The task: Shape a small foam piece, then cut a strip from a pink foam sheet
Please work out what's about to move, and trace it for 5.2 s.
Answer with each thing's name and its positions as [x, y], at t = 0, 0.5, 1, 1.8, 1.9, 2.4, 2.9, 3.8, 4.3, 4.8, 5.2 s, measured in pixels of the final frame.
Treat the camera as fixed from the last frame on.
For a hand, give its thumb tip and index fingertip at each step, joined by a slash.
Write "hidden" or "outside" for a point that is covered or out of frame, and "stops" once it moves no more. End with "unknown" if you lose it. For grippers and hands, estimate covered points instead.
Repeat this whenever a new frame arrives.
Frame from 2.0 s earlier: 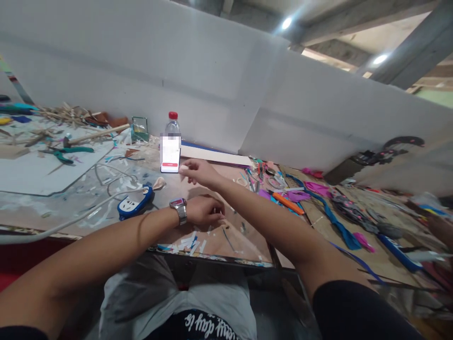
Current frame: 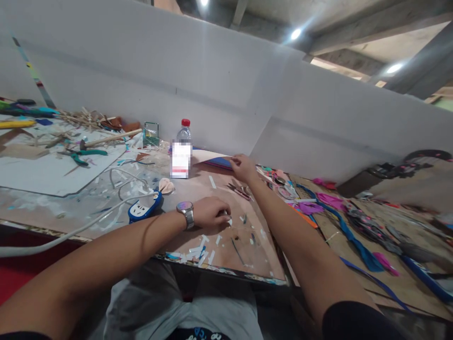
long pale pink foam sheet: [216, 156] [235, 183] [238, 217] [226, 211] [226, 212] [225, 215] [225, 216] [237, 214] [234, 216] [230, 215] [235, 209]
right hand: [231, 161]/[229, 160] [270, 162]/[266, 174] [246, 191]/[247, 199] [227, 197]/[226, 193] [227, 197]/[225, 193] [229, 199]/[226, 188] [229, 200]/[225, 191] [242, 194]/[240, 185] [246, 187]/[241, 179] [237, 193]/[239, 179] [241, 190]/[247, 173]

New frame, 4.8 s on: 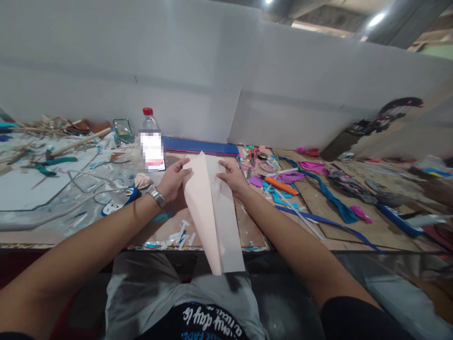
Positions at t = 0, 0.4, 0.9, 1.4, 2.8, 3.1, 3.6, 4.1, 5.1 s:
long pale pink foam sheet: [210, 196] [213, 189] [211, 191] [210, 185] [200, 184] [201, 187] [199, 175] [197, 177] [193, 171]
left hand: [195, 171]/[191, 159] [195, 178]/[191, 148] [203, 185]/[201, 172] [198, 179]/[196, 169] [194, 176]/[188, 163] [194, 181]/[192, 163] [189, 180]/[186, 157] [187, 180]/[189, 166] [183, 179]/[187, 164]
right hand: [217, 175]/[218, 161] [220, 171]/[224, 153] [217, 177]/[219, 163] [225, 174]/[219, 165] [229, 176]/[229, 174] [227, 172]/[225, 171] [223, 171]/[221, 171] [218, 174]/[217, 173] [219, 169]/[215, 174]

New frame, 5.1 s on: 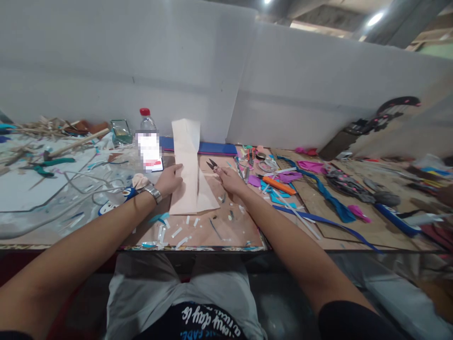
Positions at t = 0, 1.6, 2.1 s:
right hand: [217, 168]/[212, 174] [213, 179]/[213, 179] [210, 178]/[212, 179]

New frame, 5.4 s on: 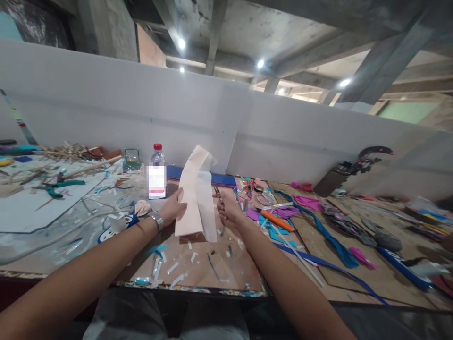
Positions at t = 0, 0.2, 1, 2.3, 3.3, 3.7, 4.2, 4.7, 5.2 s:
long pale pink foam sheet: [196, 196] [197, 195] [197, 185] stops
pink-handled thread snips: [219, 201] [215, 196] [208, 215] [198, 232] stops
right hand: [222, 190]/[214, 196] [218, 193]/[212, 198] [207, 208]/[203, 212] [196, 228]/[194, 232] [198, 227]/[193, 230] [199, 225]/[193, 231] [199, 224]/[194, 231] [198, 227]/[195, 234] [197, 228]/[195, 234]

